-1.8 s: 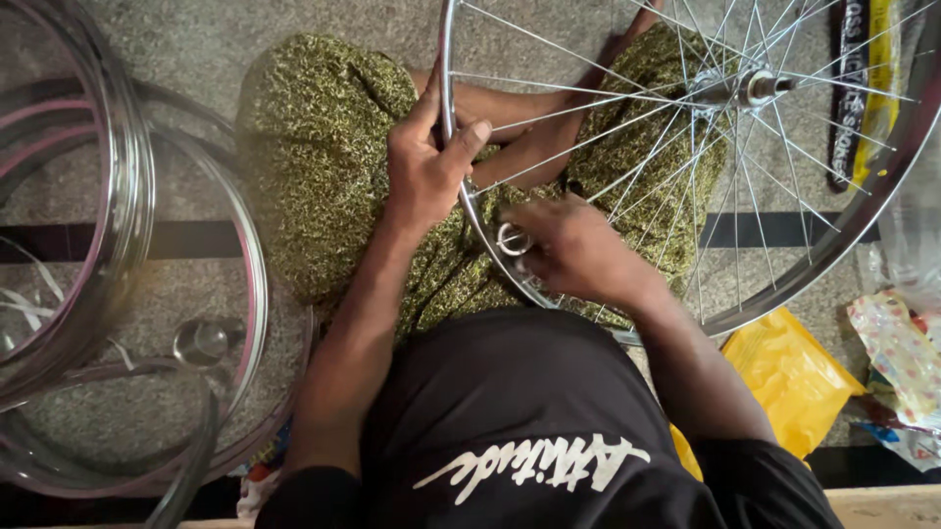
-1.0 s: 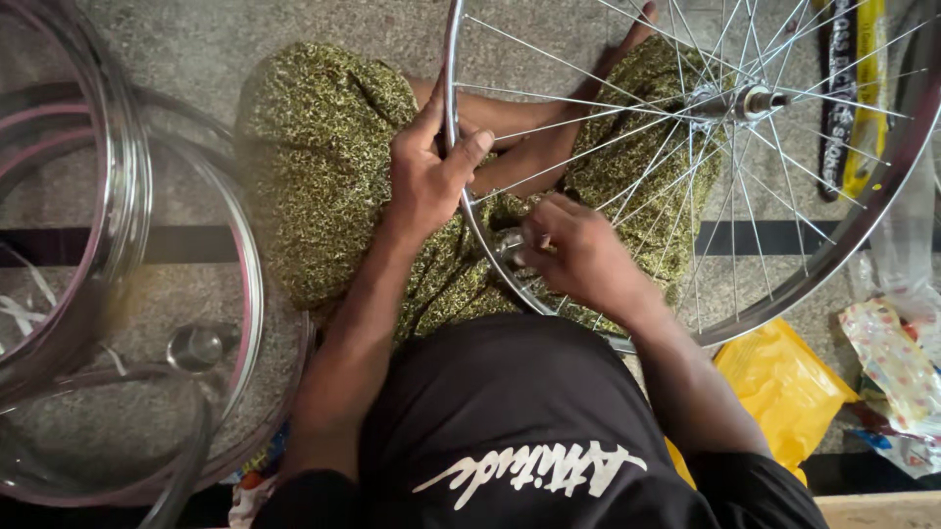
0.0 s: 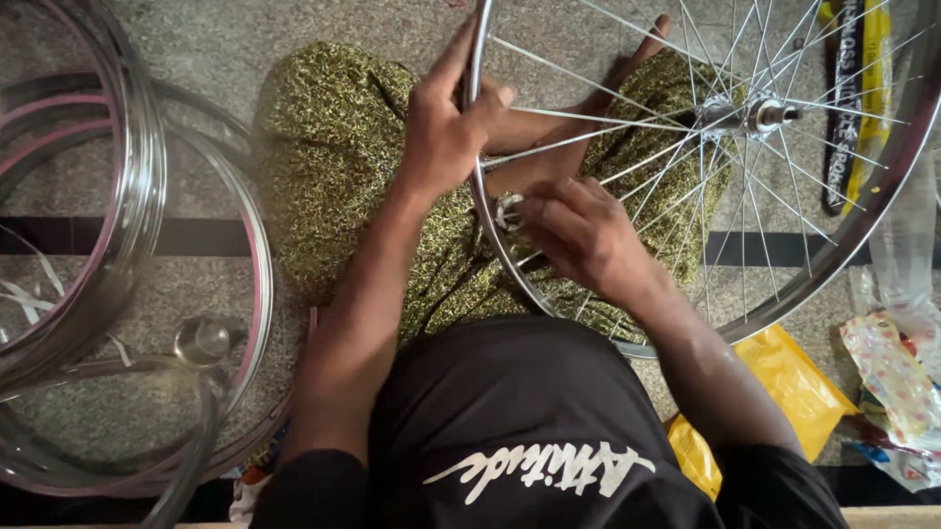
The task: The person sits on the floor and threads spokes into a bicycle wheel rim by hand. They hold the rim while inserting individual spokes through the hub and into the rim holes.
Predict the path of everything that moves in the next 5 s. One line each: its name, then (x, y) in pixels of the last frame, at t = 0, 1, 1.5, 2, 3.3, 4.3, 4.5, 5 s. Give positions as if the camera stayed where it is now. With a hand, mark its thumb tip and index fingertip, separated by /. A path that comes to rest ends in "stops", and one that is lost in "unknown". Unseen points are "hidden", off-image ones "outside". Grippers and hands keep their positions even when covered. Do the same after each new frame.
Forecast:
round metal spoke wrench: (510, 213) (515, 239) (516, 240) (545, 266) hidden hidden hidden (528, 215)
left hand: (507, 95)/(473, 12) (501, 122)/(466, 39) (497, 126)/(462, 47) (502, 110)/(470, 31) (499, 124)/(464, 46) (495, 104)/(470, 30) (433, 114)/(427, 77) (518, 234)/(524, 231)
right hand: (527, 235)/(525, 211) (532, 247)/(517, 215) (533, 252)/(521, 227) (555, 266)/(546, 251) (540, 301)/(537, 285) (502, 236)/(504, 225) (527, 223)/(519, 212) (534, 204)/(530, 196)

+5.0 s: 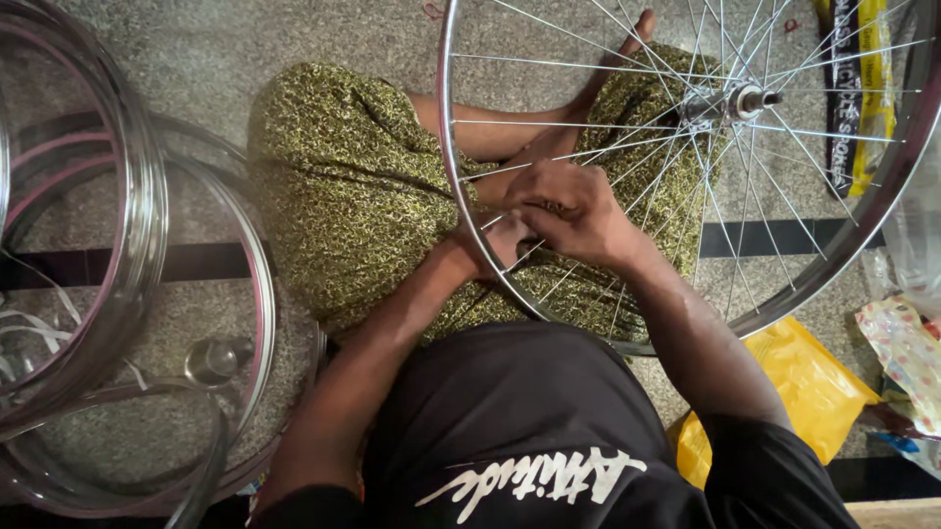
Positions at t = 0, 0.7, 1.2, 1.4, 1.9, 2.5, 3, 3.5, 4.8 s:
round metal spoke wrench: (520, 223) (443, 223) (497, 222) (514, 211) (495, 232) (493, 244) (497, 234) (500, 243) (503, 242)
left hand: (516, 243)/(523, 238) (433, 219)/(430, 197) (445, 169)/(430, 148) (471, 109)/(419, 39) (475, 134)/(436, 65) (470, 144)/(445, 76) (474, 144)/(445, 81) (477, 148)/(443, 83) (485, 149)/(464, 92)
right hand: (519, 213)/(514, 205) (503, 231)/(499, 222) (513, 227)/(505, 223) (526, 218)/(520, 212) (501, 232)/(494, 218) (513, 249)/(494, 222) (514, 255)/(505, 243) (511, 263)/(496, 230) (513, 246)/(514, 230)

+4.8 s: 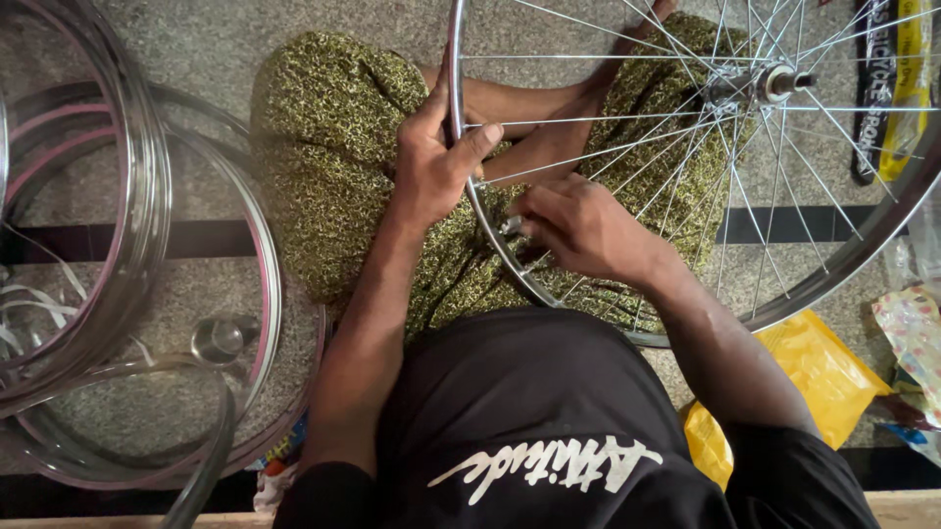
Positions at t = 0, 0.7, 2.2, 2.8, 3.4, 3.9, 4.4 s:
round metal spoke wrench: (513, 226) (514, 231) (513, 236) (514, 224) (517, 238) (517, 240) (547, 218)
left hand: (496, 127)/(474, 65) (493, 130)/(472, 73) (495, 132)/(480, 91) (493, 135)/(478, 92) (500, 135)/(471, 65) (498, 139)/(457, 62) (491, 110)/(447, 34)
right hand: (524, 231)/(525, 214) (527, 245)/(520, 208) (532, 232)/(516, 208) (526, 249)/(526, 233) (514, 238)/(512, 219) (529, 236)/(520, 214) (550, 239)/(547, 227)

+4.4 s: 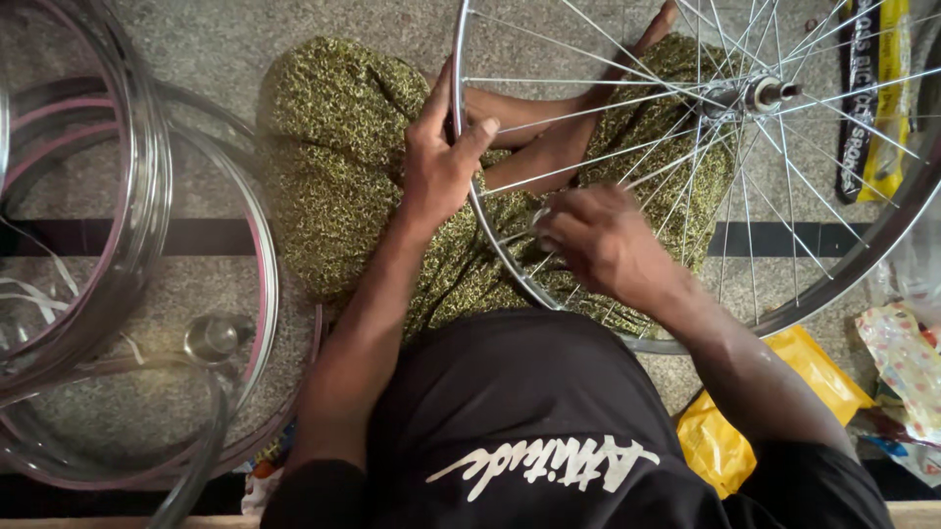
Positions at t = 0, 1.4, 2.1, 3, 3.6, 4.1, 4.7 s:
round metal spoke wrench: (545, 225) (530, 248) (527, 250) (513, 248) (522, 246) (514, 250) (524, 246)
left hand: (493, 120)/(453, 47) (506, 137)/(474, 94) (502, 141)/(465, 91) (486, 125)/(457, 65) (492, 128)/(480, 92) (503, 126)/(491, 99) (498, 124)/(484, 92)
right hand: (548, 246)/(546, 234) (542, 261)/(531, 236) (540, 266)/(531, 235) (523, 231)/(516, 214) (537, 256)/(539, 233) (529, 249)/(515, 220) (527, 246)/(524, 220)

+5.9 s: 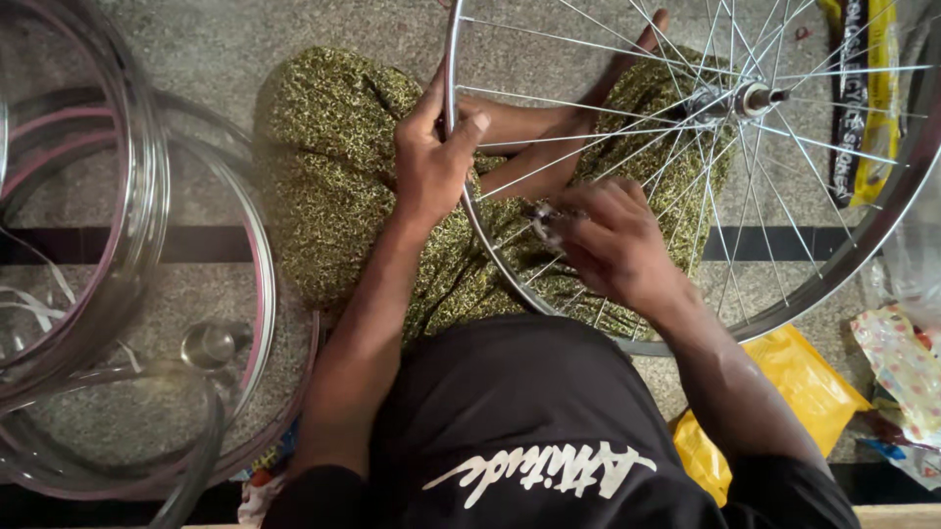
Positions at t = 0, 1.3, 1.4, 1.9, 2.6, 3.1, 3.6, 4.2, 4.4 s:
round metal spoke wrench: (544, 223) (522, 238) (528, 257) (512, 251) (514, 255) (524, 252) (523, 254) (528, 248) (536, 192)
left hand: (481, 120)/(452, 56) (485, 129)/(452, 62) (485, 129)/(452, 64) (486, 125)/(455, 56) (492, 129)/(463, 61) (494, 136)/(463, 64) (492, 137)/(462, 70) stops
right hand: (561, 247)/(555, 233) (532, 257)/(526, 241) (529, 248)/(521, 230) (518, 244)/(515, 226) (524, 251)/(516, 231) (535, 271)/(526, 247) (535, 251)/(520, 226) (545, 262)/(538, 251) (545, 218)/(537, 206)

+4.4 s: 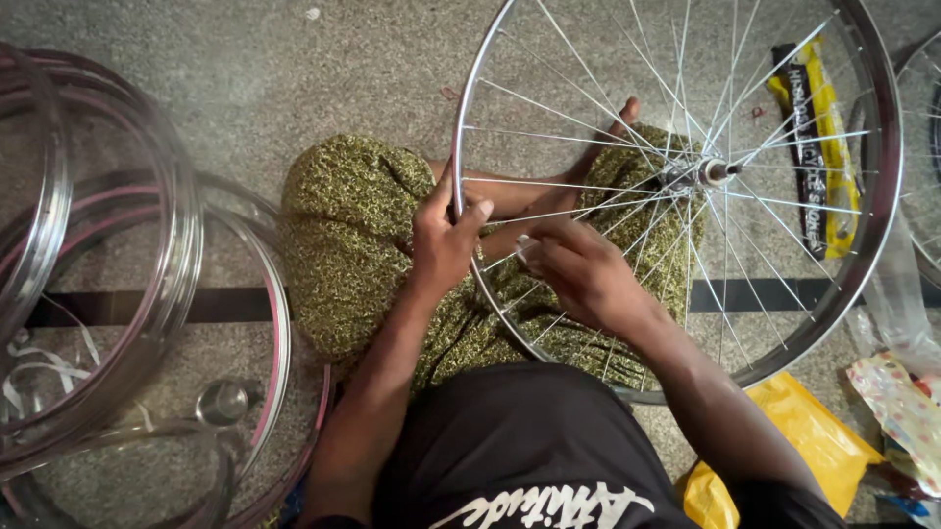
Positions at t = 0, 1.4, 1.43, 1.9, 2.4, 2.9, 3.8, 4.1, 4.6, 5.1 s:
round metal spoke wrench: (528, 251) (502, 291) (502, 292) (509, 301) (507, 288) (509, 292) (517, 307) stops
left hand: (486, 209)/(459, 154) (475, 207)/(451, 159) (476, 206)/(455, 162) (486, 202)/(480, 178) (482, 203)/(459, 154) (485, 207)/(462, 160) (490, 206)/(454, 150) (496, 204)/(461, 148) stops
right hand: (537, 275)/(529, 264) (523, 301)/(509, 288) (522, 297)/(506, 281) (516, 286)/(511, 273) (525, 307)/(513, 281) (521, 301)/(512, 276) (523, 308)/(512, 290) (523, 292)/(522, 277) (530, 310)/(531, 292) (530, 293)/(524, 282)

